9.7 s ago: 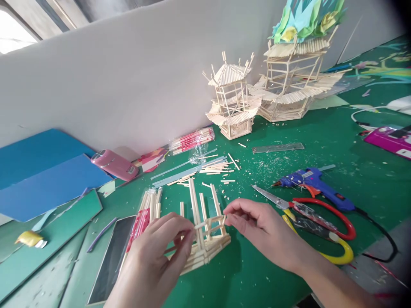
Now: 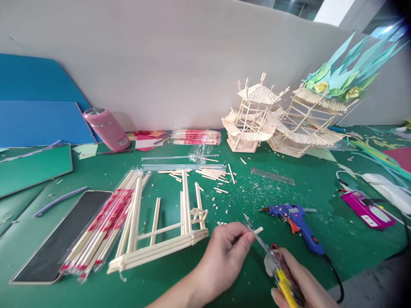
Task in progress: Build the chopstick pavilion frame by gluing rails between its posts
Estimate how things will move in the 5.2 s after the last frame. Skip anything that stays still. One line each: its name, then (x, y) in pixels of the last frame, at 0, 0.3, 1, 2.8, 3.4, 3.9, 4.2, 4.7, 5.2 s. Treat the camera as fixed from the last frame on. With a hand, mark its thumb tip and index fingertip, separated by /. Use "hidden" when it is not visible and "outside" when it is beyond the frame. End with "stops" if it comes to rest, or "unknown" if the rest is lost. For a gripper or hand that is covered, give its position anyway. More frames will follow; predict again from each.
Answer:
short cut chopstick piece: (249, 236) (249, 236) (239, 242) (190, 218) (182, 202) (183, 208) (177, 212) (178, 216) (178, 217)
scissors with red and yellow handles: hidden hidden (276, 262) (261, 233) stops
unfinished chopstick pavilion frame: (164, 229) (164, 229) (164, 229) (164, 229) (172, 234) (176, 223) (179, 229) (180, 226) (176, 224)
left hand: (259, 235)/(256, 256) (260, 232)/(255, 249) (255, 234)/(253, 252) (107, 275)/(108, 256) (146, 212)/(149, 234) (162, 214)/(158, 235) (165, 212)/(162, 231) (167, 204)/(168, 218) (172, 210)/(161, 226)

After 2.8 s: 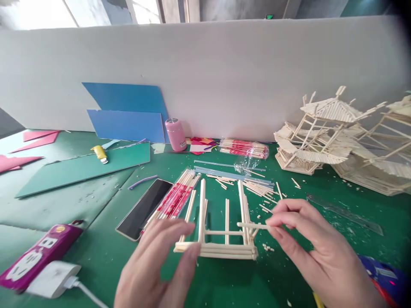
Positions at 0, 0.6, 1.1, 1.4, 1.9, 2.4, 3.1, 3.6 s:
short cut chopstick piece: (253, 226) (242, 208) (244, 214) (238, 215) (237, 220) (238, 220) (234, 218) (249, 221)
unfinished chopstick pavilion frame: (218, 229) (227, 234) (232, 225) (237, 232) (237, 230) (237, 227) (238, 224) (242, 223)
left hand: (195, 249)/(197, 233) (214, 207)/(212, 227) (226, 213)/(219, 230) (230, 212)/(223, 228) (229, 205)/(226, 218) (235, 212)/(224, 224) (231, 216)/(233, 219) (237, 216)/(230, 233)
right hand: (277, 232)/(271, 228) (254, 214)/(249, 216) (262, 217)/(259, 220) (259, 222)/(256, 225) (258, 226)/(256, 231) (256, 224)/(251, 229) (254, 221)/(250, 227) (261, 229)/(264, 198)

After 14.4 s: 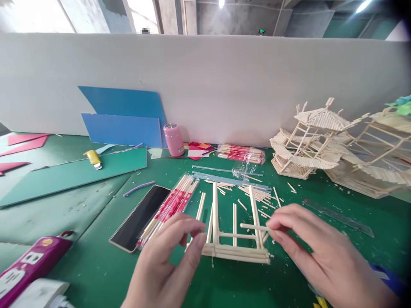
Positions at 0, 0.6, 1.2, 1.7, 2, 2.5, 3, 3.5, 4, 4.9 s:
short cut chopstick piece: (255, 227) (233, 221) (236, 225) (236, 227) (235, 227) (241, 228) (249, 230) (249, 229) (248, 229) (251, 230)
unfinished chopstick pavilion frame: (231, 234) (232, 235) (236, 239) (236, 240) (238, 241) (238, 241) (238, 241) (240, 239) stops
right hand: (279, 233)/(272, 233) (256, 221)/(250, 226) (258, 224)/(253, 232) (258, 227)/(253, 237) (257, 228)/(252, 238) (257, 230)/(254, 241) (269, 215)/(269, 206) (256, 227)/(273, 240) (255, 232)/(264, 239) (257, 229)/(263, 238)

